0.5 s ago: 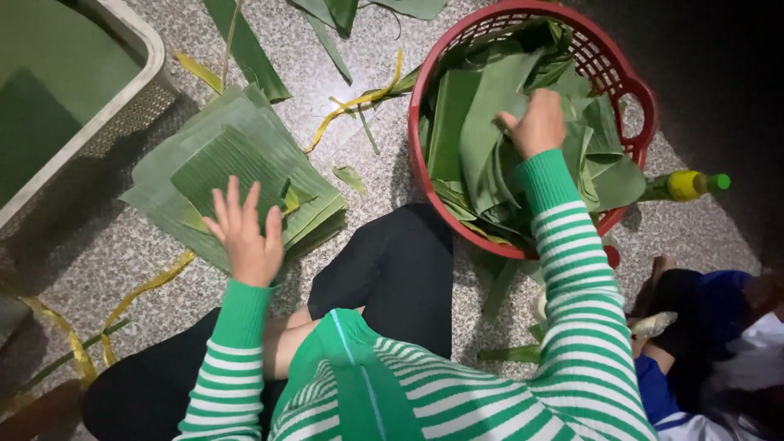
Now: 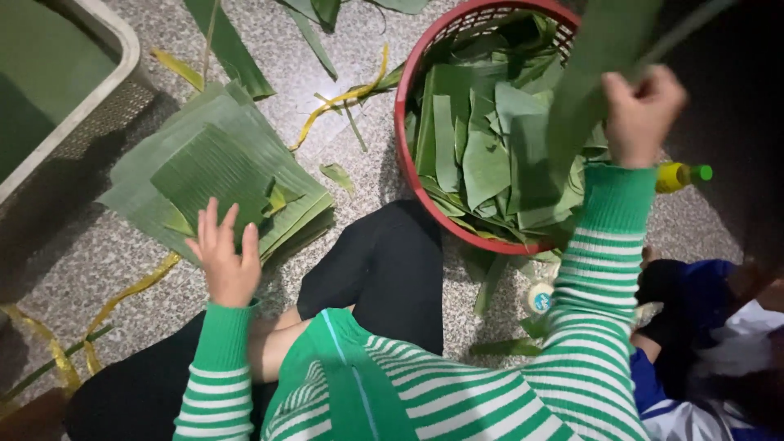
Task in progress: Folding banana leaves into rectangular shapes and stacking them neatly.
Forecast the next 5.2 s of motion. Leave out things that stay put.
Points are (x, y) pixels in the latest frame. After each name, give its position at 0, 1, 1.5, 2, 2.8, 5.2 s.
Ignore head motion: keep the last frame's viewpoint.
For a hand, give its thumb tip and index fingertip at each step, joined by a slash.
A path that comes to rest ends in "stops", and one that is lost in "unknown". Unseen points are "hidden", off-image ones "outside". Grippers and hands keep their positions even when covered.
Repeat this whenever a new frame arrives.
dark green rectangular banana leaf: (446, 108) (593, 330) (373, 243) (205, 209) (213, 187) (221, 198)
pale green banana leaf sheet: hidden hidden hidden (35, 127) (35, 127) outside
long banana leaf strips: (597, 74) (515, 116) stops
left hand: (254, 229)/(239, 208) (306, 216)/(348, 212) (349, 235)/(333, 228) (144, 247)/(71, 243) (156, 209)/(93, 201) (279, 203)/(266, 185)
right hand: (608, 80)/(617, 87) (541, 233)/(546, 234) (431, 266)/(443, 249) (287, 199)/(282, 173) (239, 128)/(235, 119) outside

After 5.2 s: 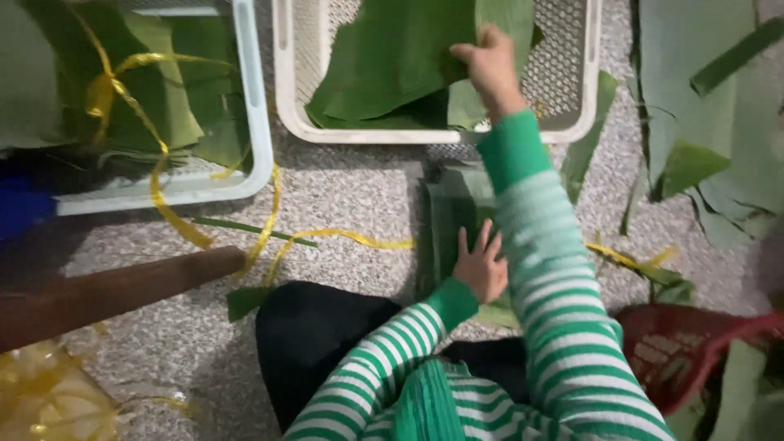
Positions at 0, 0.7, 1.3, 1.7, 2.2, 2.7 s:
pale green banana leaf sheet: (505, 31) (511, 239) (520, 220) (511, 215) stops
long banana leaf strips: (742, 392) (742, 392) (742, 392) (742, 392) (762, 396) outside
left hand: (504, 272)/(506, 249) (464, 321)/(463, 311) (532, 247)/(538, 218) (534, 274)/(532, 217) (533, 280)/(529, 217) (533, 278)/(524, 212)
right hand: (460, 55)/(463, 38) (543, 298)/(546, 275) (538, 294)/(542, 276) (535, 329)/(536, 310) (712, 382)/(738, 380) (693, 365)/(713, 386)

